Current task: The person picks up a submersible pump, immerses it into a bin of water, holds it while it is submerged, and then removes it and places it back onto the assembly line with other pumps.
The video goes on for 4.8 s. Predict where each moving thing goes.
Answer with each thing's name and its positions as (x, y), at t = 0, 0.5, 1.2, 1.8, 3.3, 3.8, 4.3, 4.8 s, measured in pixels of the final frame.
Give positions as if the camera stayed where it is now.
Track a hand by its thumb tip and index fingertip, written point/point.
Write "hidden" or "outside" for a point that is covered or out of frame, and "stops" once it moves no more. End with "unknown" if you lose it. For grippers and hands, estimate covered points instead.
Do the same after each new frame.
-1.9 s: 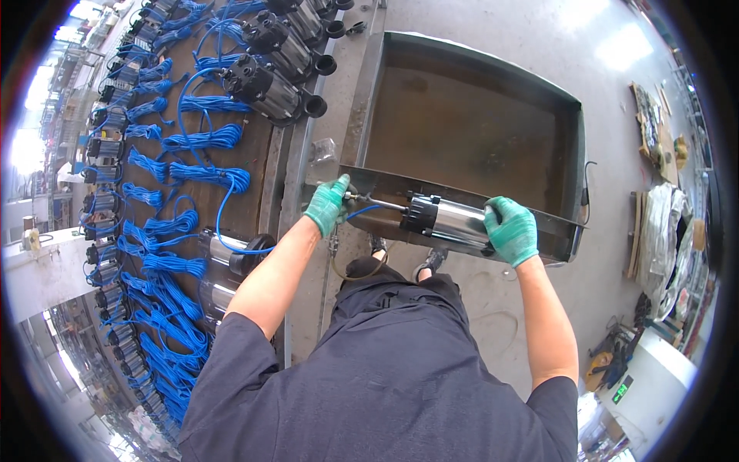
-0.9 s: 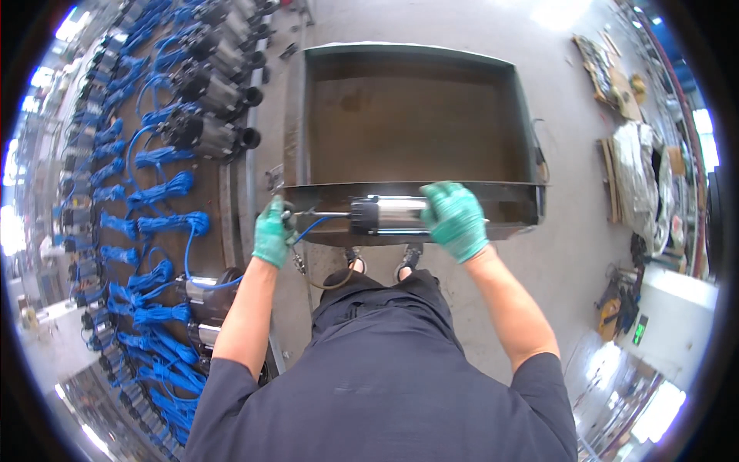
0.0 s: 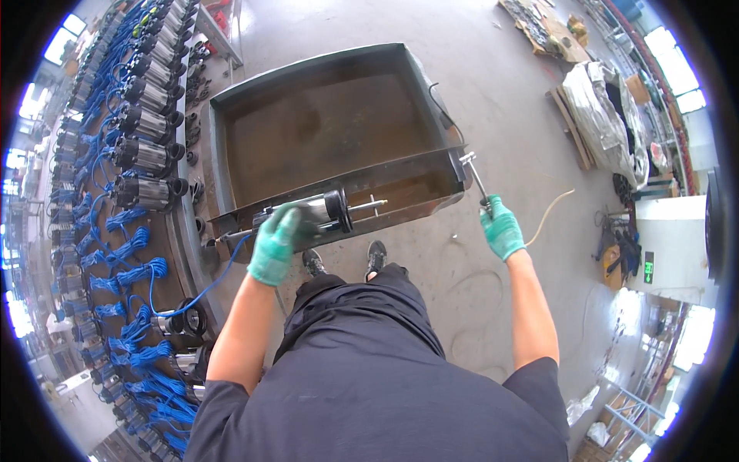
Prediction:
steel submersible pump with blue cable: (307, 216) (307, 216) (309, 219) (333, 143) (311, 152) stops
metal air nozzle with hose: (480, 188) (468, 172) (448, 146) stops
metal T-handle test fitting: (232, 236) (232, 236) (232, 236) (264, 160) (261, 166) stops
left hand: (296, 210)/(309, 207) (233, 274)/(218, 263) (234, 303)/(231, 289) (232, 206)/(229, 206) (243, 186)/(242, 200) stops
right hand: (484, 210)/(486, 201) (469, 191)/(475, 185) (340, 198)/(338, 196) (362, 123)/(363, 113) (416, 128)/(423, 132) (412, 131)/(420, 136) stops

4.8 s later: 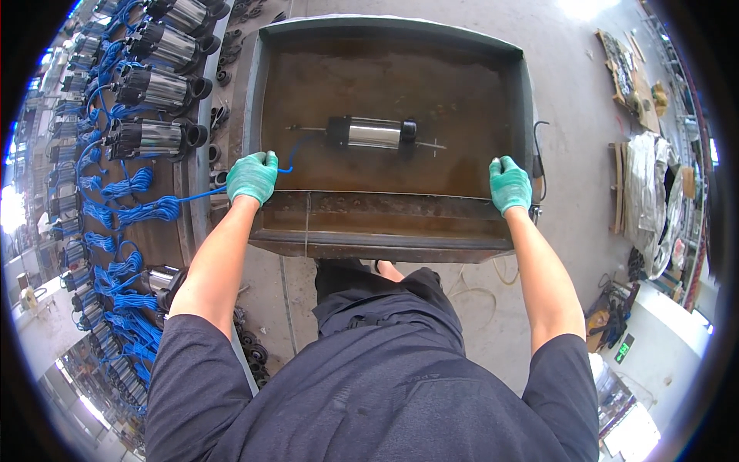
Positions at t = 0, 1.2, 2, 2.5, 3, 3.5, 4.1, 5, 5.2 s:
steel submersible pump with blue cable: (373, 133) (373, 133) (373, 133) (395, 137) (379, 143) (378, 147) (384, 148) (372, 143) (347, 155)
metal T-handle test fitting: (306, 128) (306, 128) hidden hidden hidden hidden hidden (286, 121) (247, 137)
metal T-handle test fitting: (432, 146) (432, 146) (432, 146) (434, 148) (415, 161) (414, 166) (419, 167) (433, 176) (417, 183)
left hand: (272, 152)/(267, 163) (270, 152)/(264, 163) (341, 137)/(337, 126) (407, 130)/(401, 130) (375, 145)/(367, 145) (373, 150)/(368, 148) (379, 151)/(370, 150) (355, 143)/(332, 156) (368, 170)/(347, 178)
right hand: (497, 158)/(500, 166) (497, 158)/(500, 165) (495, 158)/(497, 166) (496, 157)/(495, 164) (493, 155)/(492, 162) (492, 155)/(492, 163) (493, 155)/(492, 163) (473, 153)/(470, 162) (433, 174)/(428, 176)

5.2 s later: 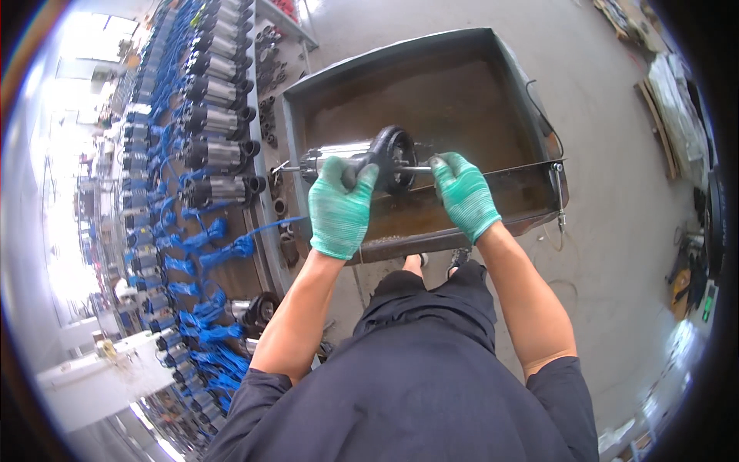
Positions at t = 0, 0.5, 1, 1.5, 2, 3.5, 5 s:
steel submersible pump with blue cable: (358, 163) (373, 230) (395, 231) (396, 232) (391, 236) stops
metal T-handle test fitting: (286, 169) (303, 242) (306, 254) (332, 243) (331, 244) (333, 244) (307, 223)
metal T-handle test fitting: (420, 170) (455, 219) (466, 222) (475, 218) (480, 218) (490, 212) (562, 186)
left hand: (372, 168)/(357, 177) (435, 226)/(419, 232) (361, 245)/(345, 227) (327, 234)/(328, 237) (329, 253)/(326, 237) (321, 242)/(329, 234) (320, 214)/(320, 215)
right hand: (434, 160)/(436, 165) (464, 205)/(460, 215) (474, 207)/(469, 216) (481, 218)/(475, 212) (481, 228)/(469, 195) (489, 221)/(484, 213) (578, 188)/(572, 188)

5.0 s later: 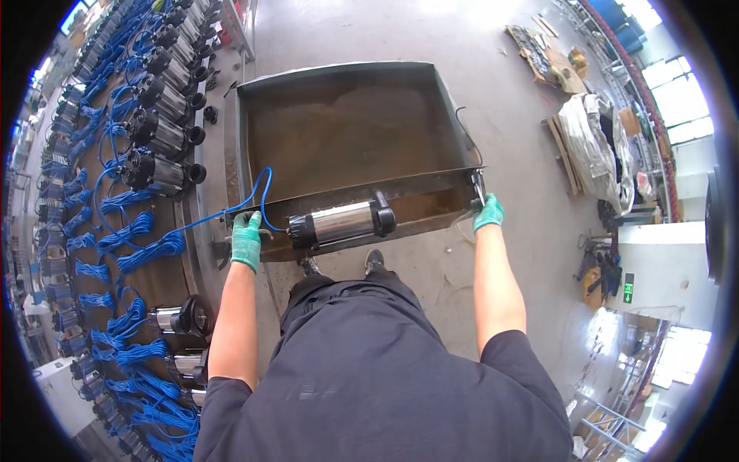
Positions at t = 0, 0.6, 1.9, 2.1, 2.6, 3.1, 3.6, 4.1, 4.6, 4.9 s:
steel submersible pump with blue cable: (342, 223) (356, 217) (329, 228) (318, 228) (394, 203) (392, 202) (331, 227) (293, 242) (187, 268) (169, 285)
metal T-handle test fitting: (240, 222) (225, 223) stops
left hand: (257, 210)/(256, 213) (253, 213)/(269, 219) (237, 225)/(249, 225) (239, 226)/(249, 224) (318, 181)/(349, 180) (305, 184)/(331, 176) (195, 235)/(195, 226) (188, 243)/(186, 246) (107, 300)/(111, 293) (114, 306)/(122, 307)
right hand: (492, 191)/(486, 192) (408, 207)/(411, 195) (372, 216)/(370, 197) (360, 219)/(359, 205) (415, 207)/(414, 199) (416, 209)/(414, 196) (392, 215)/(377, 186) (338, 239)/(329, 221) (204, 262)/(206, 254) (173, 279)/(183, 271)

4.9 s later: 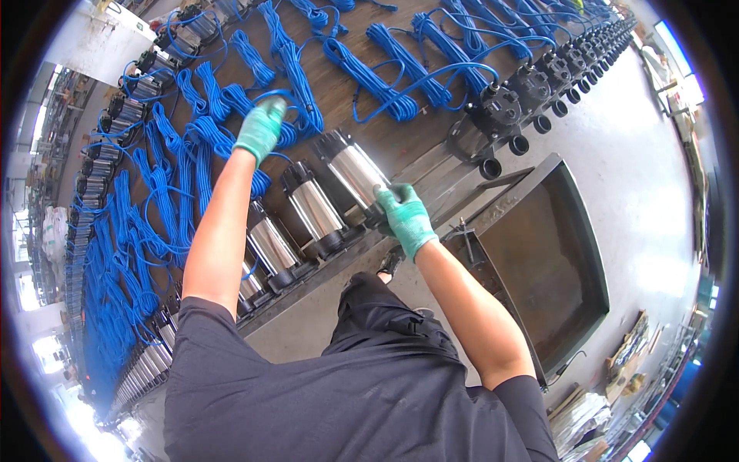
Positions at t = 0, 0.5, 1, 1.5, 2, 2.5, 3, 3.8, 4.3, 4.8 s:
steel submersible pump with blue cable: (487, 125) (487, 125) (516, 217) (505, 328) (487, 315) (479, 304) stops
metal T-handle test fitting: (533, 392) (533, 392) (533, 392) (533, 392) (533, 392) (533, 392) (525, 390) (507, 356) stops
left hand: (282, 99)/(283, 106) (486, 82)/(485, 75) (572, 199)/(546, 225) (546, 296)/(524, 311) (468, 263)/(459, 265) (469, 299)/(470, 275) (466, 307)/(467, 278) stops
right hand: (379, 190)/(386, 191) (474, 269)/(465, 265) (502, 320)/(498, 309) (513, 372)/(523, 355) (517, 348)/(525, 342) (513, 382)/(517, 386) (518, 388)/(516, 389) (510, 352)/(506, 348) (512, 354)/(504, 349) (516, 350)/(497, 355)

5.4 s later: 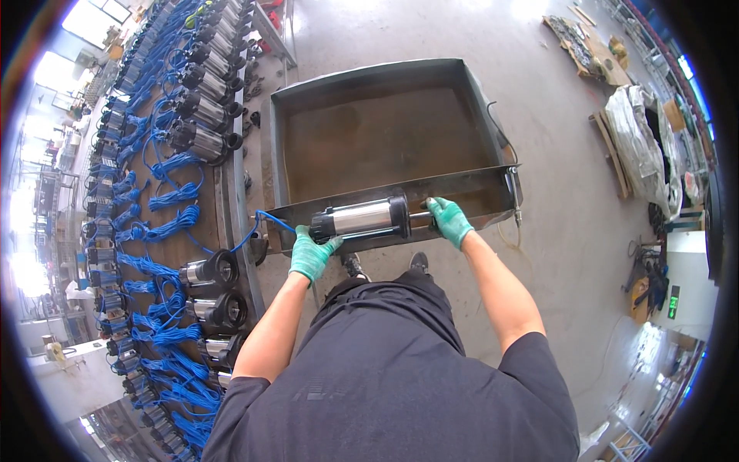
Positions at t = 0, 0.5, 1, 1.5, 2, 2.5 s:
metal air nozzle with hose: (516, 194) (516, 194) (516, 194) (516, 194) (515, 190) (481, 223)
right hand: (428, 200)/(423, 206) (433, 222)/(430, 211) (438, 225)/(428, 199) (423, 215)/(426, 206) (505, 199)/(521, 196) (468, 192)/(465, 193)

